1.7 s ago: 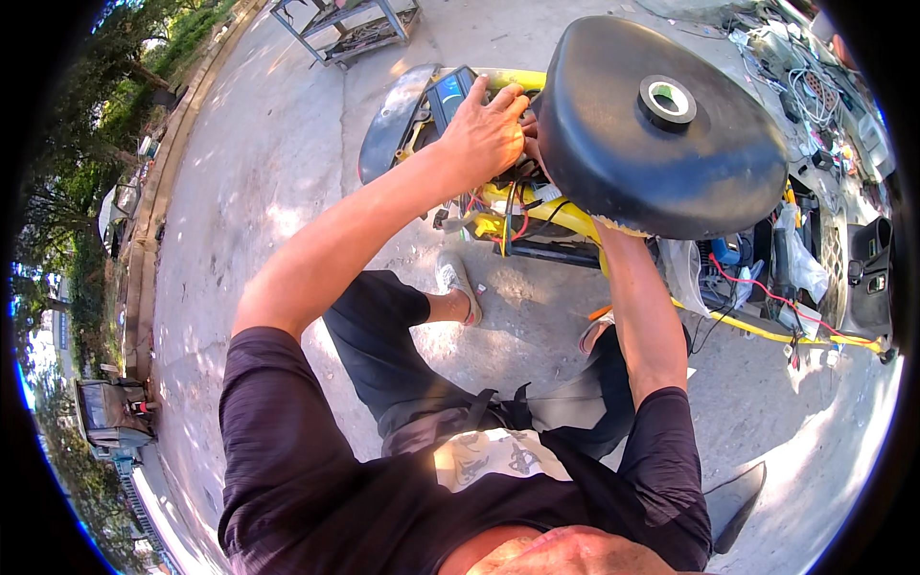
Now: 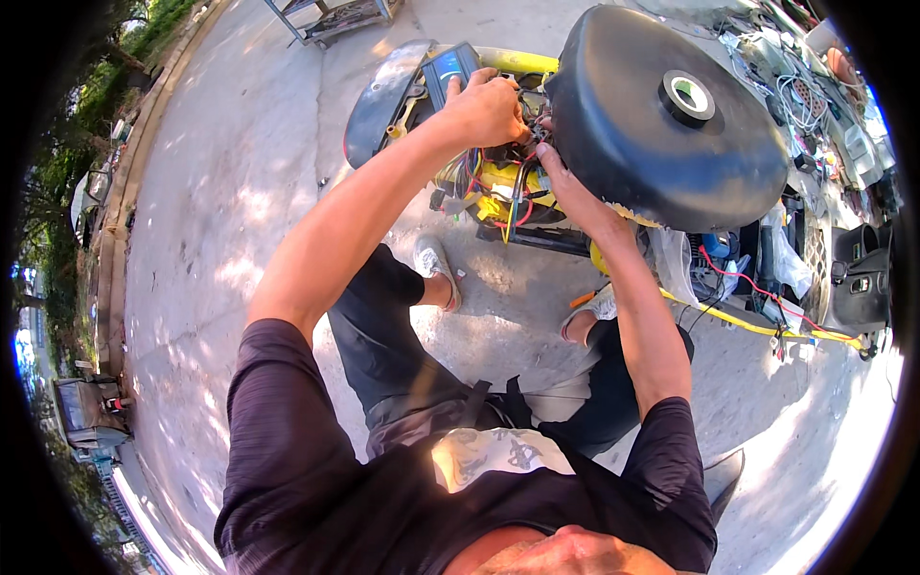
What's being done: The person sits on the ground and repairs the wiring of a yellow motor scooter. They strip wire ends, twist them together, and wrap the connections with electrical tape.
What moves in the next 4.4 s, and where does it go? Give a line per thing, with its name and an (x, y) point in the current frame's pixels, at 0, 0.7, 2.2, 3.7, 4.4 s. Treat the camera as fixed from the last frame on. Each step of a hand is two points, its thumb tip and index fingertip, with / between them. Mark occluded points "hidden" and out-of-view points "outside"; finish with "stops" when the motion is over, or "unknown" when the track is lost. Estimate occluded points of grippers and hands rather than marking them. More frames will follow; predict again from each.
left hand: (517, 133)/(507, 127) (512, 144)/(509, 138) (512, 137)/(514, 142) (511, 153)/(514, 148) (522, 159)/(520, 158)
right hand: (539, 148)/(542, 128) (538, 145)/(537, 137) (519, 157)/(525, 162) (520, 157)/(527, 159) (531, 161)/(532, 170)

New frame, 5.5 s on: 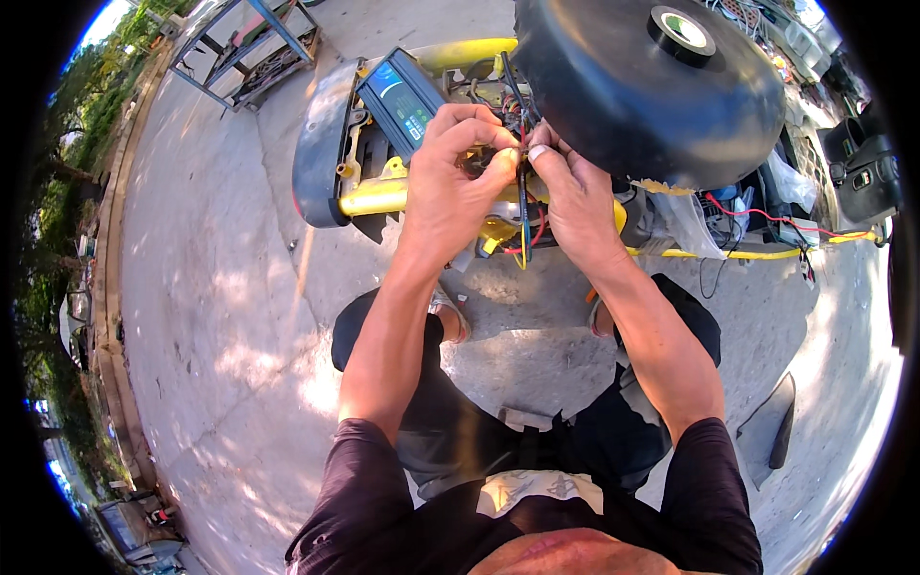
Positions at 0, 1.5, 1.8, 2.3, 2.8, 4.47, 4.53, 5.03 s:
bundle of multicolored scooter wires: (522, 158) (520, 155) (519, 152) (519, 153) (534, 163) (504, 147) (507, 147) (488, 138)
left hand: (510, 160)/(509, 147) (510, 156)/(506, 145) (506, 156)/(502, 150) (510, 155)/(509, 146) (518, 156)/(513, 148) (492, 122)/(489, 120) (492, 122)/(486, 118) (481, 125)/(475, 116)
right hand: (534, 153)/(532, 148) (529, 142)/(524, 144) (540, 139)/(533, 133) (556, 181)/(505, 128) (556, 177)/(551, 165) (517, 160)/(512, 155) (521, 157)/(513, 151) (497, 140)/(487, 130)

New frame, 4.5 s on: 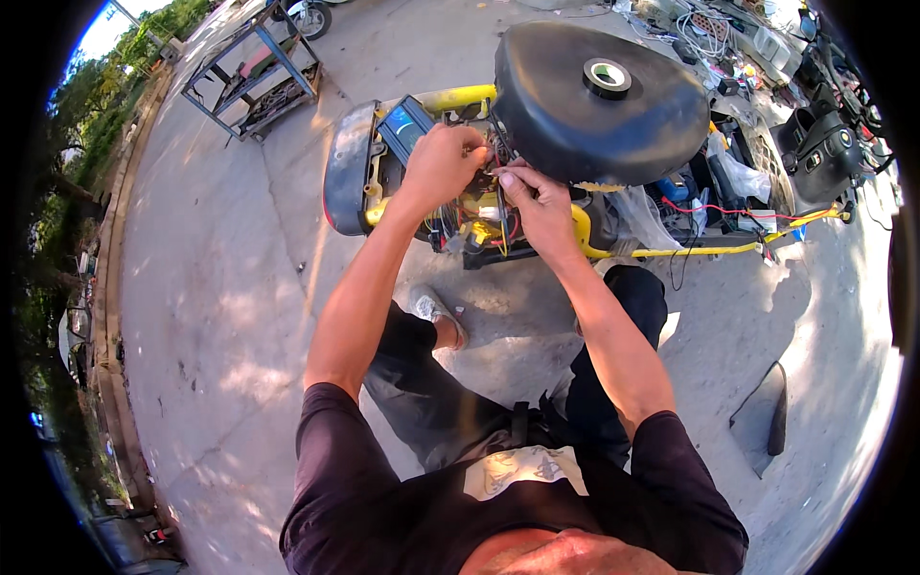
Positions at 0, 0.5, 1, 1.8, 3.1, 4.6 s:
bundle of multicolored scooter wires: (493, 171) (479, 164) (466, 180) (465, 188) (452, 195) (467, 184)
left hand: (481, 152)/(477, 150) (473, 154)/(469, 148) (459, 180)/(447, 175) (457, 189)/(448, 185) (440, 199)/(440, 205) (463, 181)/(456, 179)
right hand: (503, 178)/(498, 174) (485, 166)/(478, 158) (475, 174)/(468, 174) (474, 181)/(465, 181) (461, 187)/(465, 180) (472, 179)/(466, 178)

